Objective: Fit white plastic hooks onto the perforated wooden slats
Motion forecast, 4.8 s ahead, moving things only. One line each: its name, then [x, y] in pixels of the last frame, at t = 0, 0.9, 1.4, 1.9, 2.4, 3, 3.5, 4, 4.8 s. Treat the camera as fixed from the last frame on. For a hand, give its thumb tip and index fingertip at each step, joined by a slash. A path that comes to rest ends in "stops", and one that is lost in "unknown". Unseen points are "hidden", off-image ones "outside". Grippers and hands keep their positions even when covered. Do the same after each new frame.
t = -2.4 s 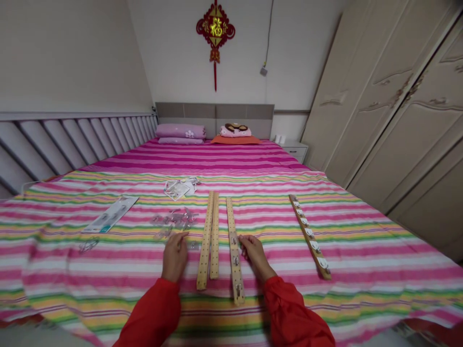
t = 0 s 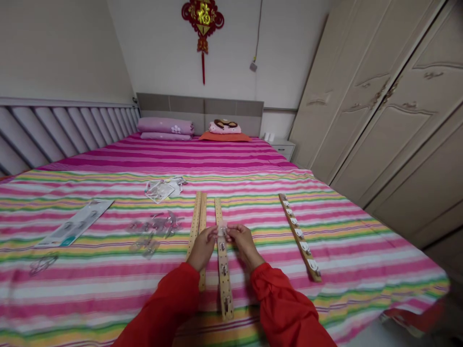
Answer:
clear adhesive hook: hidden hidden hidden hidden hidden hidden [146, 245] [156, 253] [187, 249]
left hand: [216, 235]/[218, 226] [214, 235]/[221, 227] [217, 229]/[223, 230] [217, 230]/[219, 224] [216, 229]/[218, 220] [215, 237]/[223, 234] [155, 247]/[153, 243] [152, 257]/[153, 256] [177, 261]/[181, 262]
right hand: [225, 229]/[228, 228] [223, 227]/[225, 226] [222, 228]/[225, 227] [223, 231]/[226, 226] [224, 228]/[225, 232] [224, 235]/[227, 247] [227, 236]/[228, 248] [227, 236]/[228, 246] [215, 251]/[217, 257]

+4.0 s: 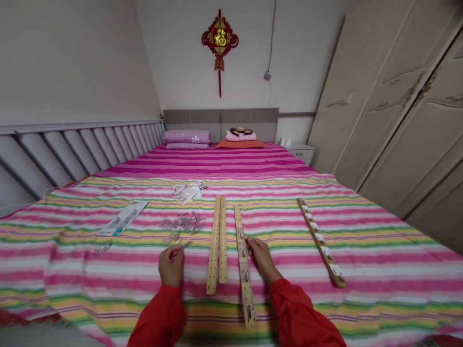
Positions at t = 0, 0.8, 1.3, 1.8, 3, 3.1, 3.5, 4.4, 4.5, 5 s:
clear adhesive hook: [184, 246] [212, 242] [229, 246] [239, 235] [238, 222] [239, 222] [239, 222] [239, 224] [239, 226] [240, 229]
left hand: [182, 249]/[181, 249] [204, 251]/[207, 253] [222, 253]/[228, 255] [235, 234]/[233, 231] [233, 223]/[235, 222] [233, 223]/[235, 222] [235, 222]/[239, 219] [234, 225]/[239, 226] [235, 227]/[239, 227] [218, 218]/[221, 221]
right hand: [246, 235]/[247, 245] [236, 246]/[237, 252] [231, 249]/[230, 255] [240, 237]/[242, 241] [241, 222]/[241, 220] [241, 222]/[241, 221] [241, 223]/[242, 220] [239, 226]/[240, 224] [240, 228]/[241, 226] [241, 229]/[242, 233]

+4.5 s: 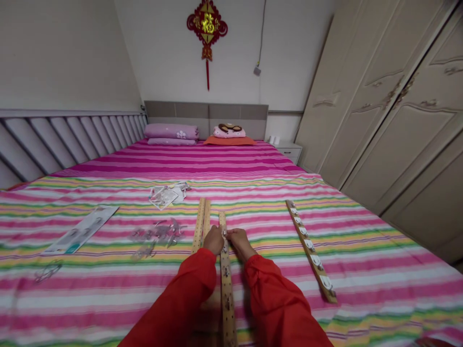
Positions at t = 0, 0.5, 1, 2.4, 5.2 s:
left hand: [220, 235]/[224, 235] [200, 226]/[204, 229] [183, 223]/[184, 228] [219, 216]/[218, 219] [213, 227]/[222, 217]
right hand: [225, 237]/[226, 234] [225, 238]/[227, 243] [229, 232]/[231, 243] [225, 228]/[228, 231] unknown

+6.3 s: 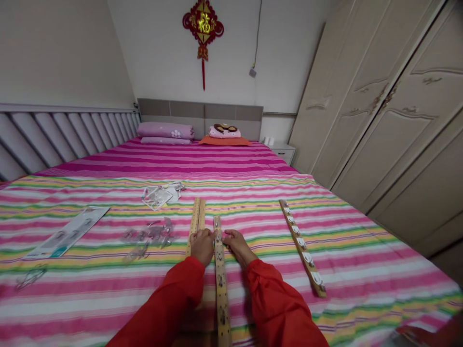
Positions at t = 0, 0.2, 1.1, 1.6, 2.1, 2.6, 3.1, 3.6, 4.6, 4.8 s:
perforated wooden slat with clear hooks: [221, 278] [221, 278] [221, 278] [221, 280] [235, 273] [287, 254] [292, 250] [295, 251] stops
left hand: [209, 241]/[219, 233] [208, 242]/[219, 233] [173, 257]/[179, 250] [168, 268]/[174, 262] [169, 267]/[172, 260] [169, 267]/[172, 262] [167, 265]/[170, 260] [168, 265]/[171, 260] [167, 269]/[172, 264] [166, 270]/[172, 266]
right hand: [220, 239]/[225, 231] [220, 241]/[225, 233] [245, 299]/[240, 303] outside outside/[251, 332] [304, 303]/[299, 294] [309, 295]/[304, 290] [311, 294]/[308, 292] [281, 313]/[281, 320] [221, 311]/[221, 320]

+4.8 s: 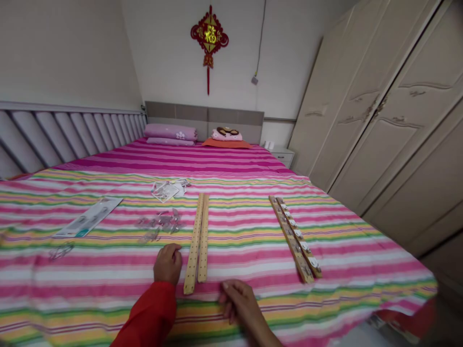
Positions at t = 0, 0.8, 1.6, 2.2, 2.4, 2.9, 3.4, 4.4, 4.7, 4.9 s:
perforated wooden slat: [204, 237] [212, 242] [219, 242] stops
clear adhesive hook: hidden hidden [147, 238] [134, 238] [148, 234] [210, 268] [224, 278] stops
left hand: [176, 251]/[181, 249] [176, 253]/[182, 250] [149, 244]/[146, 233] [139, 238]/[134, 232] [148, 235]/[148, 231] [207, 262]/[211, 264] [220, 270]/[224, 273] [220, 272]/[218, 272] [223, 270]/[218, 272] [223, 267]/[218, 270]
right hand: [224, 280]/[223, 290] [218, 277]/[217, 288] [236, 278]/[229, 287] [238, 279]/[231, 284] [240, 277]/[236, 283] [226, 261]/[224, 254] [227, 264]/[226, 266] stops

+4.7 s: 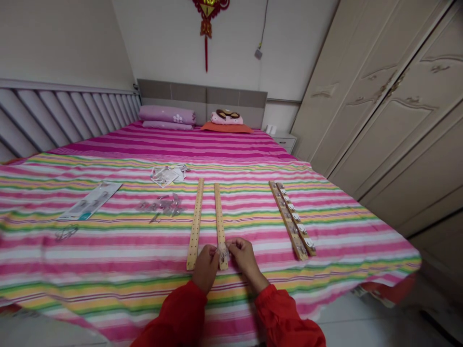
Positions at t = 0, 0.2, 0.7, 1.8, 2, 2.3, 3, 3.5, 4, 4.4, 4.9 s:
clear adhesive hook: [154, 218] [154, 218] [154, 218] [154, 218] [154, 218] [151, 219] [180, 218] [218, 225] [221, 230] stops
left hand: [222, 250]/[218, 251] [223, 247]/[217, 249] [223, 245]/[216, 249] [215, 248]/[213, 251] [173, 226]/[172, 224] [155, 220]/[150, 220] [177, 228]/[174, 226] [216, 232]/[211, 231] [219, 230]/[217, 233] stops
right hand: [226, 242]/[227, 245] [225, 242]/[226, 245] [227, 248]/[228, 260] [224, 255]/[221, 264] [226, 256]/[222, 265] [233, 254]/[231, 264] [230, 240]/[230, 244] [222, 230]/[222, 232] [223, 229]/[224, 230] [223, 231]/[225, 232] [223, 232]/[224, 234]

